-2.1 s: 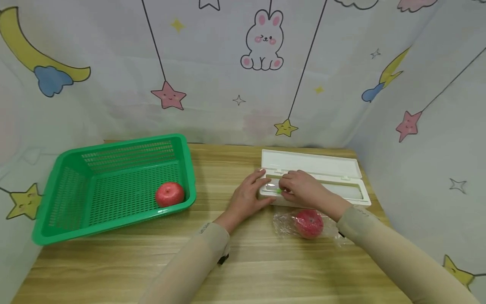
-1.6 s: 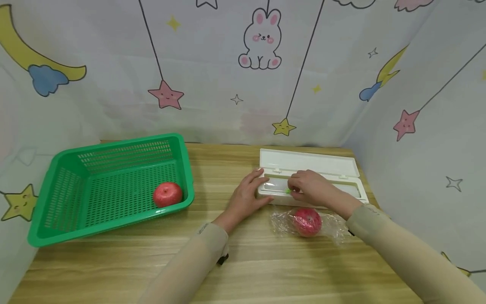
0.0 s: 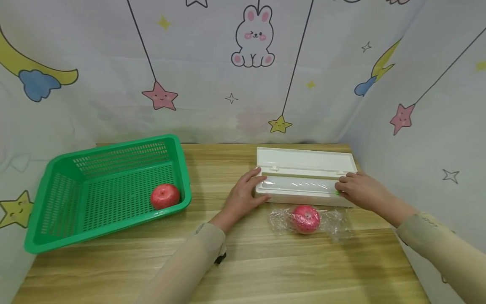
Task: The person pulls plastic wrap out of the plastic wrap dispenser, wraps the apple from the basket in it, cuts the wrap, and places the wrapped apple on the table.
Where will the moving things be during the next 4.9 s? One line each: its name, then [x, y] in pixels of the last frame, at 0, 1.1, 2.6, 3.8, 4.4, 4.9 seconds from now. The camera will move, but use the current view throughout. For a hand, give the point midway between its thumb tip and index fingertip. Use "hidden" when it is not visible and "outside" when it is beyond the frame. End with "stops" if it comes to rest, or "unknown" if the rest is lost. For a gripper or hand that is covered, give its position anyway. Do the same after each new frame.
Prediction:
green cutter slider: [339, 192] [358, 193] stops
left hand: [264, 186] [263, 186] [268, 205] [302, 212] [299, 216] [299, 212]
right hand: [335, 193] [357, 195] [333, 207] [322, 210] [320, 222] [322, 213]

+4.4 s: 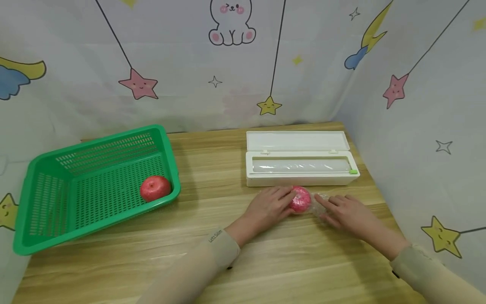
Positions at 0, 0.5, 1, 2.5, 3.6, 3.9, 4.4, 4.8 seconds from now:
red apple in plastic wrap: [300, 199] [299, 199] [300, 199] [271, 188] [245, 184] stops
left hand: [291, 201] [291, 196] [290, 196] [264, 189] [236, 187] [232, 185] [232, 183] [235, 183]
right hand: [311, 205] [314, 196] [302, 200] [277, 187] [253, 177] [251, 176] [253, 170] [254, 169]

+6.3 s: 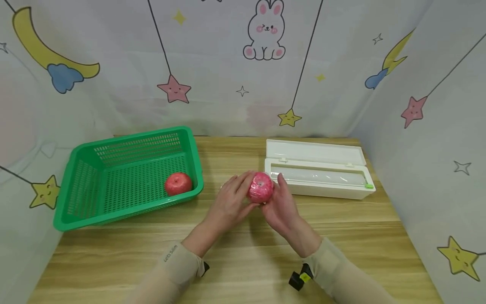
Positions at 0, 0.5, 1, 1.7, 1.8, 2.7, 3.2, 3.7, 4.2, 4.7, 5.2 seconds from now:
red apple in plastic wrap: [260, 187] [254, 183] [260, 187] [261, 183] [261, 183] [255, 180] [253, 181] [248, 181] [247, 187] [242, 191] [239, 185]
left hand: [253, 188] [247, 184] [254, 187] [248, 180] [248, 179] [234, 172] [238, 174] [234, 175] [236, 179] [232, 183] [222, 180]
right hand: [264, 174] [262, 177] [262, 182] [264, 181] [264, 180] [259, 179] [256, 178] [253, 177] [245, 186] [240, 190] [237, 184]

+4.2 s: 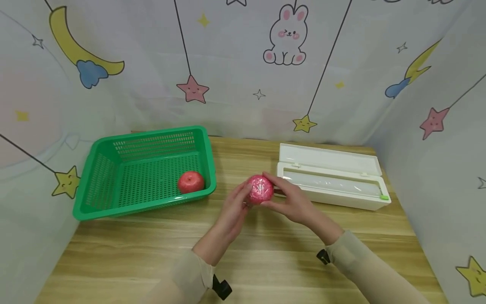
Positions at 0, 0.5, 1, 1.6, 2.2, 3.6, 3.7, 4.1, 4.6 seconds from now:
red apple in plastic wrap: [260, 189] [255, 193] [252, 187] [242, 182] [240, 180] [225, 179] stops
left hand: [249, 181] [245, 184] [235, 181] [229, 185] [228, 184] [221, 197] [221, 197] [223, 197] [243, 192]
right hand: [258, 189] [253, 192] [250, 186] [240, 180] [236, 181] [237, 179] [238, 180] [245, 180] [266, 179]

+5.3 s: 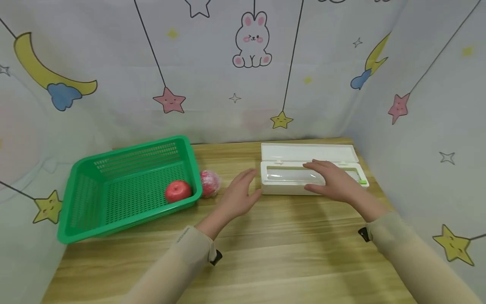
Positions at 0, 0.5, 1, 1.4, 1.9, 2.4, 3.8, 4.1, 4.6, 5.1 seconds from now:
clear plastic wrap sheet: [296, 177] [296, 177] [296, 177] [296, 177] [296, 177] [307, 174] [310, 165] [312, 162] [314, 157] [317, 152]
left hand: [256, 179] [275, 178] [273, 183] [272, 181] [272, 178] [272, 173] [273, 163] [274, 160] [276, 154] [278, 146]
right hand: [299, 176] [330, 183] [334, 187] [335, 187] [336, 187] [338, 182] [338, 165] [338, 162] [342, 157] [350, 149]

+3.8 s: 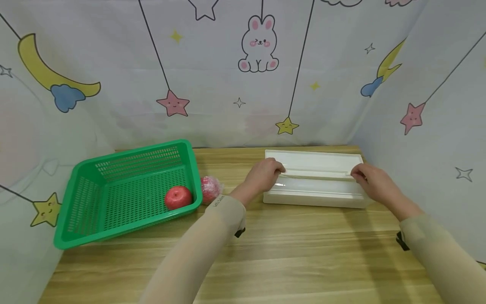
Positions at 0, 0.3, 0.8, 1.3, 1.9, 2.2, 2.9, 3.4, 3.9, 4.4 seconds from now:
clear plastic wrap sheet: [317, 180] [319, 176] [322, 171] [326, 168] [336, 163] [342, 160] [356, 154] [365, 149] [369, 151] [363, 189]
left hand: [277, 171] [278, 168] [280, 162] [283, 154] [289, 141] [293, 133] [299, 118] [307, 109] [309, 111] [300, 182]
right hand: [346, 175] [346, 172] [350, 166] [359, 159] [374, 145] [386, 137] [416, 116] [441, 102] unknown

